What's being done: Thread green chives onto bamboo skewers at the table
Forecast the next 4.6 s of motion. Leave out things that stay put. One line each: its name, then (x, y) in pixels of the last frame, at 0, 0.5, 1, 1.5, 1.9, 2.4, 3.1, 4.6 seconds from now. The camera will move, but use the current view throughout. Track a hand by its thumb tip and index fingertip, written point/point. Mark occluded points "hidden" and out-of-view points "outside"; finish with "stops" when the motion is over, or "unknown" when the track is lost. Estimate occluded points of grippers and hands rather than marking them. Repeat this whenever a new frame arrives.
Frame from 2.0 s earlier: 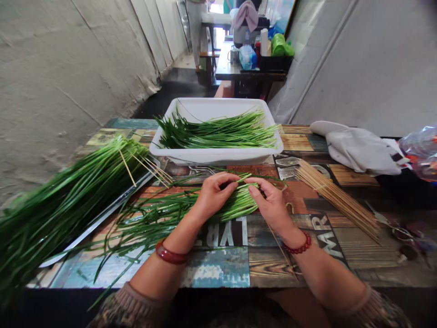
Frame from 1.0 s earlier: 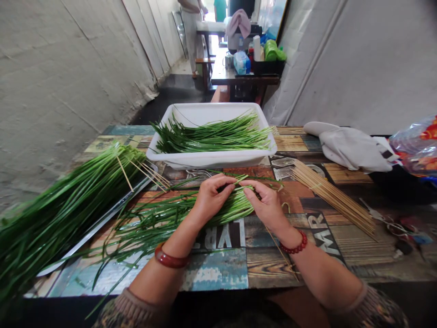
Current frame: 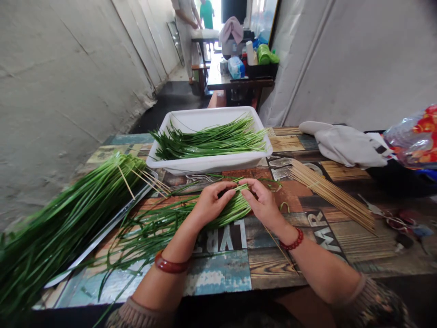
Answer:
bunch of green chives: (208, 215) (207, 214) (207, 214) (207, 212) (203, 218) (204, 218) (208, 215) (195, 213)
bamboo skewer: (270, 234) (266, 225) (268, 227) (267, 224) (262, 227) (262, 228) (265, 227) (245, 215)
left hand: (234, 191)/(239, 189) (234, 191)/(232, 196) (237, 193)/(234, 196) (236, 194)/(235, 197) (235, 193)/(236, 201) (236, 195)/(231, 204) (234, 191)/(233, 199) (222, 187)/(223, 188)
right hand: (243, 191)/(240, 185) (245, 185)/(239, 189) (244, 187)/(241, 193) (245, 184)/(242, 190) (242, 186)/(238, 192) (240, 188)/(238, 195) (247, 183)/(241, 191) (234, 200)/(234, 211)

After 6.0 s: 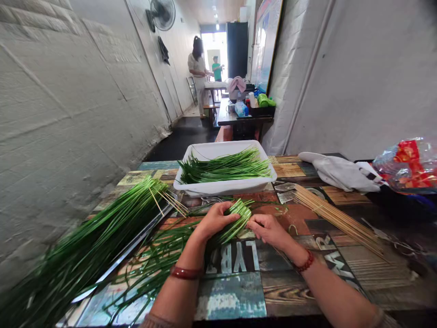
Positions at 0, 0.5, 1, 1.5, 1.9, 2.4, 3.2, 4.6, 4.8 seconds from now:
bunch of green chives: (217, 231) (217, 230) (217, 230) (219, 233) (220, 236) (217, 231) (180, 245) (180, 259) (185, 258)
bamboo skewer: (262, 235) (262, 233) (262, 233) (266, 244) (266, 249) (265, 220) (233, 183) (231, 173) (237, 173)
left hand: (241, 215)/(240, 215) (241, 212)/(240, 215) (242, 211)/(241, 214) (240, 208)/(235, 218) (240, 208)/(238, 218) (227, 198)/(231, 197) (197, 202)/(202, 188) (175, 189)/(194, 181) (184, 187)/(201, 182)
right hand: (247, 222)/(249, 232) (250, 221)/(250, 231) (249, 220)/(249, 230) (247, 214)/(248, 219) (248, 215)/(251, 223) (245, 205)/(247, 212) (226, 184)/(222, 181) (202, 164)/(205, 166) (205, 163)/(209, 166)

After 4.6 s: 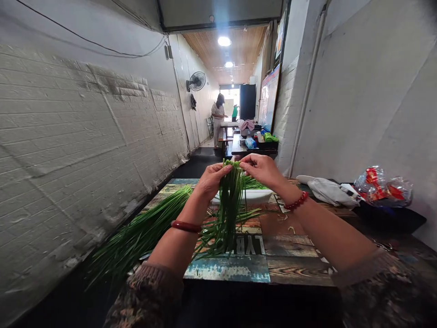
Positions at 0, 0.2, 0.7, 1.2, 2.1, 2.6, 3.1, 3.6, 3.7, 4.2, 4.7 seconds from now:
bunch of green chives: (229, 202) (232, 202) (232, 199) (233, 204) (236, 205) (234, 204) (236, 204) (247, 215) (251, 219) (260, 207) (246, 219)
bamboo skewer: (251, 169) (254, 169) (255, 170) (255, 174) (256, 175) (254, 174) (256, 176) (275, 210) (279, 216) (278, 205) (270, 228)
left hand: (235, 168)/(237, 170) (238, 167)/(240, 170) (235, 166)/(237, 168) (239, 170)/(239, 172) (238, 177)/(241, 175) (238, 179)/(241, 180) (238, 180)/(239, 178) (245, 212)/(243, 212) (250, 215)/(249, 215) (260, 193)/(270, 199) (256, 206)/(264, 217)
right hand: (240, 164)/(240, 166) (242, 163)/(242, 166) (247, 167)/(247, 173) (249, 170)/(248, 175) (242, 168)/(242, 171) (244, 174)/(248, 178) (252, 174)/(250, 177) (276, 203)/(275, 206) (281, 211)/(280, 214) (285, 195)/(281, 199) (275, 214)/(272, 217)

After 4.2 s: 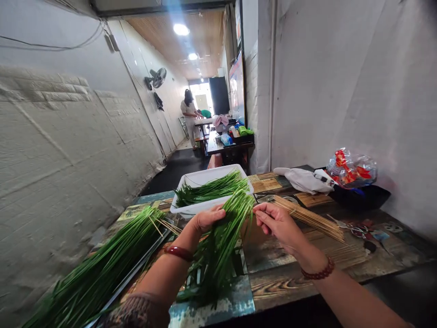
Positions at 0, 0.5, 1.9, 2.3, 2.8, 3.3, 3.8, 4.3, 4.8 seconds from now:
bunch of green chives: (229, 230) (216, 247) (227, 253) (228, 252) (233, 247) (235, 244) (234, 245) (234, 245) (234, 250)
bamboo skewer: (249, 223) (246, 249) (270, 250) (271, 252) (274, 252) (272, 248) (273, 249) (275, 251) (275, 252)
single green chive stalk: hidden hidden (212, 229) (213, 228) (222, 225) (228, 227) stops
left hand: (226, 213)/(242, 213) (225, 227)/(239, 235) (232, 222)/(233, 223) (233, 217)/(232, 215) (242, 213)/(241, 213) (246, 215)/(245, 218) stops
right hand: (254, 210)/(253, 213) (250, 230)/(249, 232) (247, 220)/(251, 228) (248, 219)/(251, 227) (250, 218)/(251, 225) (251, 219)/(245, 218) stops

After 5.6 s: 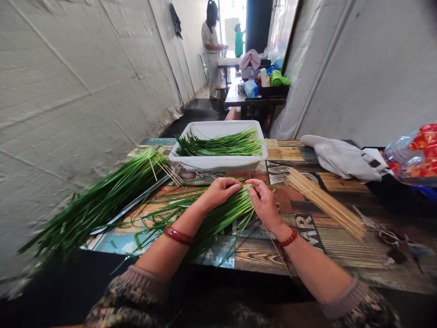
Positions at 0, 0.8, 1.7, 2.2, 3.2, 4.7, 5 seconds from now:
bunch of green chives: (222, 213) (203, 201) (60, 240) outside outside outside (17, 288)
bamboo skewer: (268, 231) (239, 181) (92, 164) (1, 208) (23, 203) (23, 213) (44, 202)
left hand: (242, 187)/(244, 190) (223, 172)/(223, 174) outside/(79, 181) outside/(4, 202) outside outside/(29, 218) outside/(25, 220)
right hand: (248, 188)/(246, 183) (249, 190)/(239, 187) (107, 163)/(112, 165) outside/(30, 202) outside/(26, 203) outside/(11, 196) outside/(41, 207)

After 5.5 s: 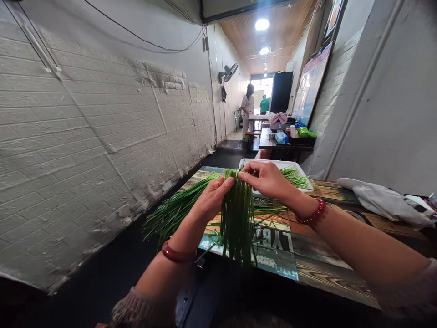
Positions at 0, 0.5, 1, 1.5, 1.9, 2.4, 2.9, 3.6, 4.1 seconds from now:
bunch of green chives: (238, 214) (240, 214) (242, 217) (243, 219) (247, 225) (250, 212) (226, 201) (191, 192) (184, 196)
bamboo skewer: (253, 179) (253, 180) (256, 183) (258, 186) (267, 194) (274, 180) (259, 181) (230, 191) (227, 190)
left hand: (235, 179)/(240, 188) (235, 180)/(237, 189) (242, 184)/(243, 194) (246, 191)/(249, 189) (253, 211)/(258, 206) (241, 225)/(258, 222) (223, 217)/(229, 209) (194, 193)/(197, 183) (208, 193)/(202, 180)
right hand: (239, 175)/(241, 180) (237, 178)/(239, 179) (241, 179)/(241, 183) (256, 186)/(256, 191) (265, 195)/(266, 201) (269, 179)/(270, 184) (253, 179)/(255, 183) (228, 192)/(226, 188) (224, 190)/(222, 188)

